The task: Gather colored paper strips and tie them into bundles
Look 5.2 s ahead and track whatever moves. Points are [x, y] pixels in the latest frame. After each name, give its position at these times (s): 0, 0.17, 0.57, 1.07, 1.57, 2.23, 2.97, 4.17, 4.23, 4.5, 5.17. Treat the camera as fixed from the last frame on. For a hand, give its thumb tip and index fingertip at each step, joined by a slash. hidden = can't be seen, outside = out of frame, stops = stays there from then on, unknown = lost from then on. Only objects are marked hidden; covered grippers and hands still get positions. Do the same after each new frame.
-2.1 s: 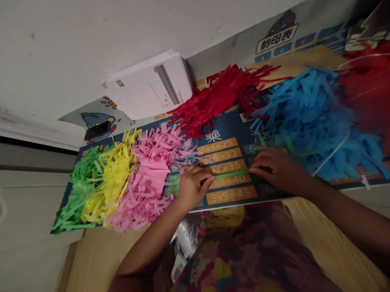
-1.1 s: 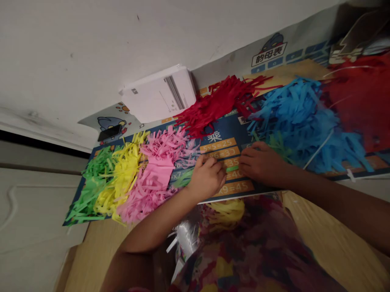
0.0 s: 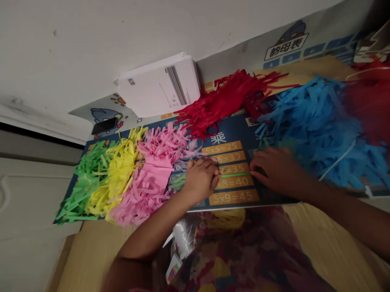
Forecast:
green fringed paper strip: [234, 175] [232, 177] [238, 181] [257, 258] [239, 233] [206, 232] [233, 202] [233, 204] [234, 203] [243, 208] [243, 223]
thin white string: [338, 161] [338, 161] [338, 161] [338, 161] [338, 161] [338, 161] [338, 161] [338, 161] [338, 161] [338, 161] [310, 166]
left hand: [219, 176]/[220, 175] [222, 179]/[230, 178] [234, 187]/[237, 184] [245, 235]/[248, 231] [239, 217]/[242, 217] [205, 189]/[211, 194] [233, 196]/[238, 196] [246, 205]/[244, 200] [246, 207]/[244, 200] [245, 210]/[248, 209] [254, 205]/[256, 206]
right hand: [251, 170]/[251, 172] [246, 175]/[240, 177] [243, 184]/[242, 186] [254, 235]/[255, 229] [238, 213]/[244, 213] [252, 120]/[250, 123] [241, 195]/[244, 187] [251, 195]/[250, 198] [251, 195]/[250, 198] [253, 201]/[251, 204] outside

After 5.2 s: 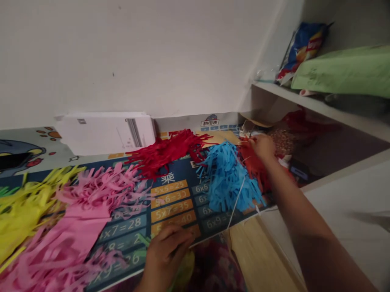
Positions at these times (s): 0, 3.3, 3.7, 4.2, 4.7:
green fringed paper strip: [183, 261] hidden hidden outside outside
orange fringed paper strip: [253, 161] hidden [272, 153] [199, 161] [133, 226]
thin white string: [238, 199] [218, 185] stops

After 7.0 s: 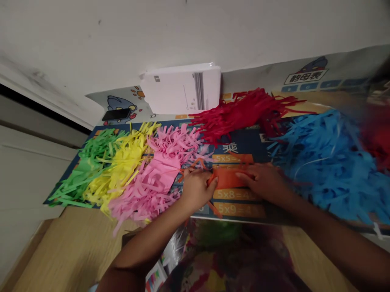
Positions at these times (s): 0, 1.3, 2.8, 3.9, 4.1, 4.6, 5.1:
left hand: [216, 177]/[209, 187] [215, 177]/[210, 185] [211, 177]/[211, 181] [224, 184]/[217, 178] [224, 180]/[219, 177] [217, 181]/[215, 182] [215, 184]/[215, 183]
right hand: [237, 173]/[239, 176] [239, 170]/[243, 176] [244, 169]/[245, 174] [237, 173]/[242, 176] [238, 171]/[240, 172] [244, 177]/[239, 179] [250, 177]/[249, 179]

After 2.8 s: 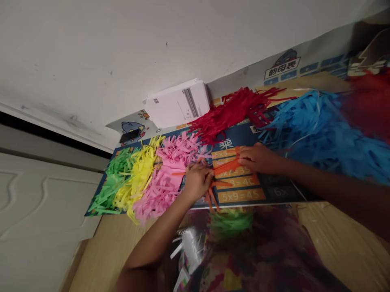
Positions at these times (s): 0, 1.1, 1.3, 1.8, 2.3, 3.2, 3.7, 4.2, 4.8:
orange fringed paper strip: [226, 167] [228, 166] [228, 166] [227, 169] [231, 170] [231, 170] [233, 169] [234, 173] [234, 173]
left hand: [212, 172]/[213, 176] [223, 176]/[218, 172] [224, 172]/[220, 171] [218, 175]/[216, 176] [217, 177]/[217, 177] [218, 175]/[220, 171] [227, 172]/[223, 173] [221, 178]/[221, 178] [218, 175]/[215, 175]
right hand: [240, 160]/[243, 165] [234, 164]/[240, 167] [235, 162]/[238, 164] [239, 166]/[237, 169] [246, 166]/[247, 168] [243, 163]/[245, 164] [237, 165]/[241, 166] [250, 168]/[249, 171] [247, 168]/[251, 169]

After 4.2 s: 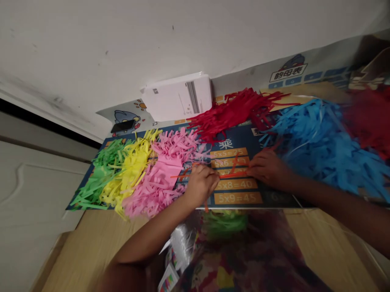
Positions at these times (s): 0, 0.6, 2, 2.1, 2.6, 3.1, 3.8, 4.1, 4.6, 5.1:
orange fringed paper strip: [233, 174] [232, 174] [246, 239] [247, 237] [231, 204] [229, 215] [231, 223] [235, 226] [225, 215] [234, 212]
left hand: [219, 179]/[219, 178] [216, 175]/[213, 175] [251, 218]/[252, 219] [252, 219]/[254, 219] [227, 185]/[232, 189] [235, 185]/[237, 193] [238, 191]/[242, 201] [244, 200]/[247, 211] [231, 181]/[231, 182] [239, 186]/[242, 188]
right hand: [249, 171]/[247, 174] [246, 171]/[249, 172] [251, 220]/[251, 210] [253, 218]/[256, 214] [251, 180]/[247, 176] [274, 115]/[273, 117] [259, 126]/[253, 126] [254, 127]/[251, 130] [266, 129]/[262, 131] [249, 185]/[252, 183]

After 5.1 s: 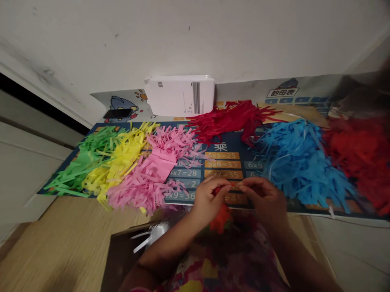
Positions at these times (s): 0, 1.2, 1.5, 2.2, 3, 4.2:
orange fringed paper strip: [222, 208] [224, 205] [226, 205] [235, 199] [218, 202] [212, 218]
thin white string: [274, 162] [274, 162] [274, 162] [274, 162] [275, 157] [249, 166]
left hand: [229, 184]/[232, 187] [239, 198]/[236, 195] [239, 197]/[237, 195] [239, 195]/[239, 194] [221, 179]/[225, 180] [226, 197]/[215, 192]
right hand: [238, 185]/[241, 183] [237, 196]/[238, 194] [242, 193]/[239, 192] [243, 198]/[237, 195] [296, 89]/[298, 99] [230, 195]/[225, 198]

